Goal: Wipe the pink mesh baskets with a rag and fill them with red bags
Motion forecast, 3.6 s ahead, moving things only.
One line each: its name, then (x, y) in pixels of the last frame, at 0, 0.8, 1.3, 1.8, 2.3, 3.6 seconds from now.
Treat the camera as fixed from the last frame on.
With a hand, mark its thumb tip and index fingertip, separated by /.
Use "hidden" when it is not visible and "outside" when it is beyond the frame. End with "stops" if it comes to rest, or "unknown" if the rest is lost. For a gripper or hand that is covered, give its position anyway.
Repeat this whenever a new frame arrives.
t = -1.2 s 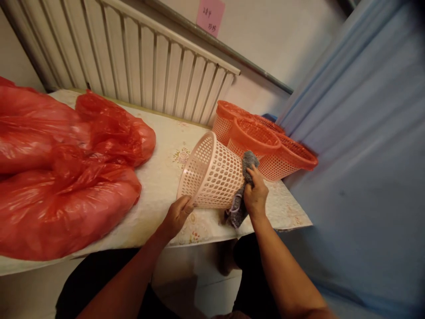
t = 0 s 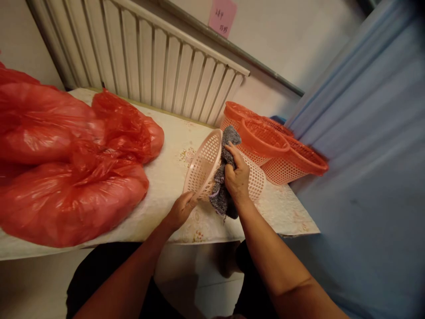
gray rag: (225, 170) (243, 189) (245, 184) (240, 184) (251, 189) (229, 179)
right hand: (231, 167)/(225, 146) (250, 196)/(247, 177) (245, 192)/(243, 172) (245, 197)/(242, 177) (253, 196)/(253, 178) (236, 196)/(230, 175)

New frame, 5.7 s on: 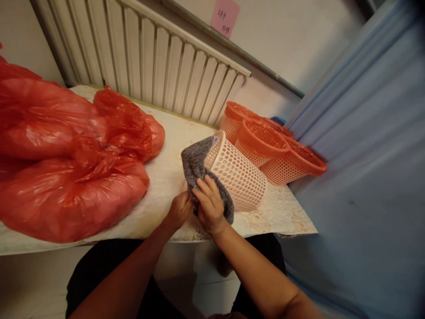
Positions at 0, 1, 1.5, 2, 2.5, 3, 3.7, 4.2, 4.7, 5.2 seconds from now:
pink mesh basket: (230, 175) (250, 195) (243, 201) (251, 199) (245, 200) (250, 196) (273, 205) (266, 200) (259, 200) (262, 199)
gray rag: (201, 172) (252, 190) (276, 205) (267, 204) (276, 204) (264, 197) (278, 197) (266, 193) (287, 197) (264, 192)
left hand: (196, 195)/(198, 199) (219, 236)/(218, 229) (219, 234)/(217, 219) (223, 236)/(217, 222) (223, 236)/(220, 223) (232, 219)/(228, 216) (248, 216)/(242, 218) (245, 222)/(238, 216) (245, 223)/(240, 215) (240, 221)/(234, 211)
right hand: (199, 202)/(190, 194) (248, 222)/(240, 207) (284, 210)/(278, 197) (257, 223)/(248, 207) (281, 215)/(277, 200) (262, 227)/(254, 209) (267, 223)/(254, 215) (263, 217)/(254, 202) (286, 214)/(283, 196) (271, 207)/(266, 189)

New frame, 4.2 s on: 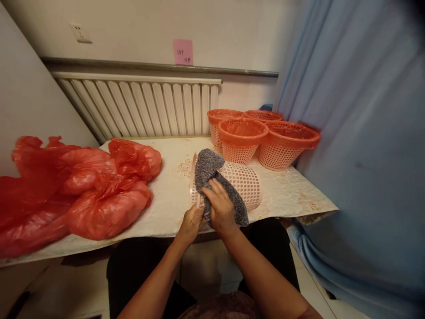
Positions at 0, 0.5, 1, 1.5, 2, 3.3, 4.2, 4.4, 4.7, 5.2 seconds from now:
pink mesh basket: (227, 186) (220, 187) (225, 186) (219, 186) (226, 188) (222, 188) (222, 186) (223, 186) (222, 185) (215, 186)
gray rag: (214, 180) (249, 179) (219, 180) (246, 183) (206, 186) (200, 186) (202, 181) (202, 180) (203, 179) (248, 187)
left hand: (202, 206)/(208, 205) (203, 207)/(210, 203) (199, 206)/(206, 202) (200, 204)/(206, 202) (195, 198)/(203, 200) (194, 203)/(201, 204) (195, 202)/(201, 198) (192, 204)/(201, 200) (192, 210)/(201, 205) (194, 207)/(202, 204)
right hand: (215, 199)/(203, 189) (252, 194)/(245, 179) (229, 190)/(219, 177) (249, 197)/(245, 181) (210, 210)/(198, 196) (209, 210)/(198, 199) (205, 202)/(190, 190) (201, 201)/(188, 191) (206, 196)/(193, 186) (256, 190)/(252, 176)

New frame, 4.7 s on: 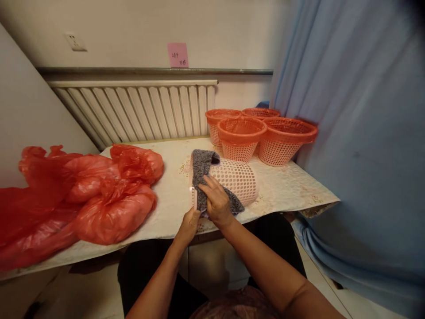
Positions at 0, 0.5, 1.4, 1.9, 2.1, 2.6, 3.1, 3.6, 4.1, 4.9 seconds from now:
pink mesh basket: (226, 183) (218, 184) (219, 188) (224, 186) (221, 186) (216, 186) (222, 185) (218, 186) (221, 183) (224, 178)
gray rag: (207, 177) (251, 183) (255, 187) (206, 185) (220, 180) (241, 183) (206, 184) (253, 182) (208, 183) (204, 174)
right hand: (211, 194)/(198, 185) (259, 185)/(254, 172) (263, 193)/(258, 180) (209, 209)/(197, 201) (231, 195)/(221, 187) (250, 196)/(242, 184) (216, 208)/(203, 197) (258, 188)/(253, 176) (214, 208)/(202, 196) (204, 202)/(197, 186)

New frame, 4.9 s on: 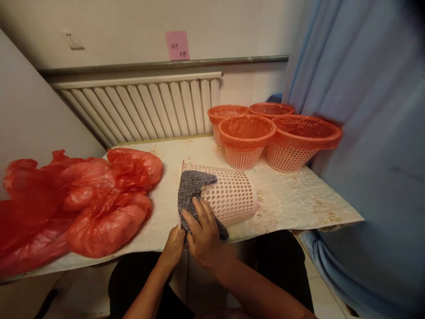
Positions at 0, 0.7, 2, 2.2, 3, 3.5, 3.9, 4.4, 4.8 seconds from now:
pink mesh basket: (220, 195) (219, 194) (212, 195) (208, 195) (215, 192) (206, 196) (208, 199) (214, 197) (213, 196)
gray rag: (193, 194) (192, 195) (247, 199) (234, 196) (192, 194) (243, 196) (200, 191) (183, 199) (191, 195)
left hand: (186, 225)/(192, 232) (184, 226)/(193, 220) (185, 222)/(196, 214) (184, 220)/(196, 214) (187, 222)/(195, 214) (185, 221)/(199, 212) (186, 223)/(201, 216) (184, 217)/(198, 218) (186, 224)/(197, 216)
right hand: (191, 229)/(183, 211) (192, 231)/(182, 215) (257, 201)/(250, 186) (240, 204)/(231, 189) (201, 212)/(187, 203) (250, 194)/(244, 181) (206, 187)/(191, 173) (189, 221)/(173, 215) (203, 211)/(188, 201)

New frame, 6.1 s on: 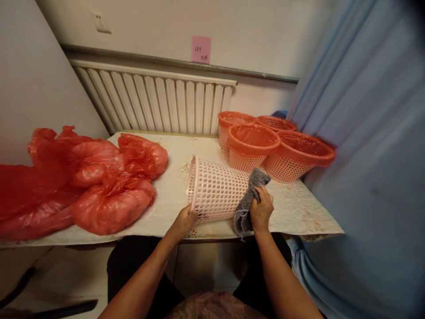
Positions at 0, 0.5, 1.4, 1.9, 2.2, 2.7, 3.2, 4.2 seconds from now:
gray rag: (250, 198) (233, 196) (252, 200) (247, 201) (211, 189) (251, 199) (216, 187) (245, 200)
left hand: (197, 209)/(205, 205) (199, 212)/(205, 215) (200, 209)/(206, 207) (201, 216)/(207, 214) (205, 214)/(209, 215) (202, 210)/(208, 210) (202, 204)/(208, 208) (203, 210)/(207, 210)
right hand: (257, 199)/(253, 187) (239, 200)/(233, 188) (260, 204)/(256, 192) (254, 202)/(250, 190) (216, 208)/(207, 195) (257, 203)/(253, 191) (221, 203)/(211, 193) (254, 195)/(249, 184)

